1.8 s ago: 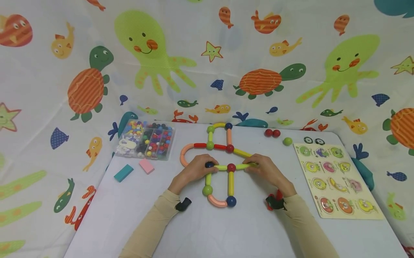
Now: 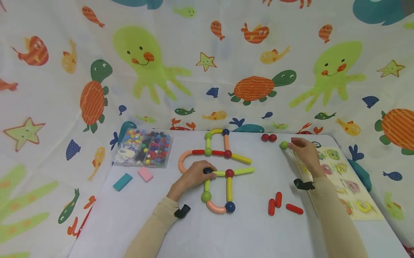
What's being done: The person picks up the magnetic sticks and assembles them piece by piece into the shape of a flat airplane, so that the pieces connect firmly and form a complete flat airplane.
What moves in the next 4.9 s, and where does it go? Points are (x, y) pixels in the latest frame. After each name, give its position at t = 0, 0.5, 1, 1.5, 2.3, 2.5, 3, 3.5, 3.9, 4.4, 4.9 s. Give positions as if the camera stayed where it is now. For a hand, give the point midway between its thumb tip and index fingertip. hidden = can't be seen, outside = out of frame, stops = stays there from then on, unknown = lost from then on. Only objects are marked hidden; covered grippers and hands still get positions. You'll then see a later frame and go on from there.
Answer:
green magnetic ball: (284, 145) (281, 146) (262, 156) (254, 164) stops
short red magnetic stick: (294, 209) (294, 209) (294, 209) (294, 209) (294, 209) (294, 209) (294, 209) (294, 209) (294, 209) (293, 207) (294, 189)
left hand: (213, 175) (212, 174) (212, 174) (213, 174) (236, 174) (235, 174) (234, 173) (223, 169) (221, 173) stops
right hand: (287, 142) (279, 143) (259, 155) (251, 164) (250, 164) (250, 164) (250, 164) (260, 161) (279, 176) (285, 205) (287, 191)

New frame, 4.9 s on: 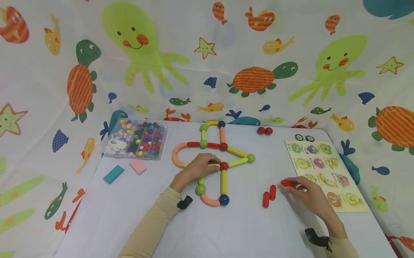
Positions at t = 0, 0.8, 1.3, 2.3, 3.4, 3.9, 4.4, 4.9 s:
short red magnetic stick: (289, 183) (264, 155) stops
short red magnetic stick: (273, 192) (273, 192) (273, 192) (272, 192) (263, 186) (263, 184) (260, 166) (259, 164)
right hand: (283, 186) (258, 157) (256, 158) (269, 190) (267, 184) (260, 186) (257, 167) (257, 166)

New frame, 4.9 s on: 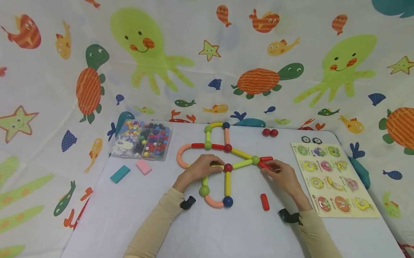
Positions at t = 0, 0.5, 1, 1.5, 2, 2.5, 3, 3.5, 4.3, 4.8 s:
red magnetic ball: (274, 133) (274, 133) (274, 134) (273, 133) (282, 139) (279, 158) (276, 159) stops
right hand: (262, 168) (281, 138) (274, 129) (272, 132) (282, 136) (278, 156) (274, 157) (275, 153) (265, 129) (261, 132)

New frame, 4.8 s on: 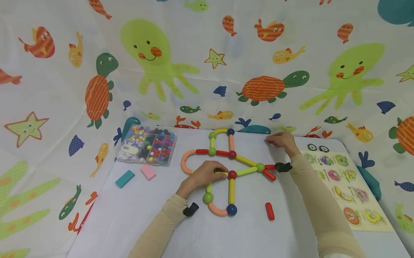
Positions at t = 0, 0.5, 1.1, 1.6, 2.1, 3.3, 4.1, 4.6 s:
short red magnetic stick: (270, 211) (270, 211) (270, 211) (270, 211) (270, 211) (289, 173) (280, 173) (279, 173)
red magnetic ball: (270, 139) (278, 134) (282, 176) (279, 180) stops
right hand: (266, 138) (275, 133) (279, 175) (275, 181) (278, 179) (286, 170) (279, 170) (278, 171)

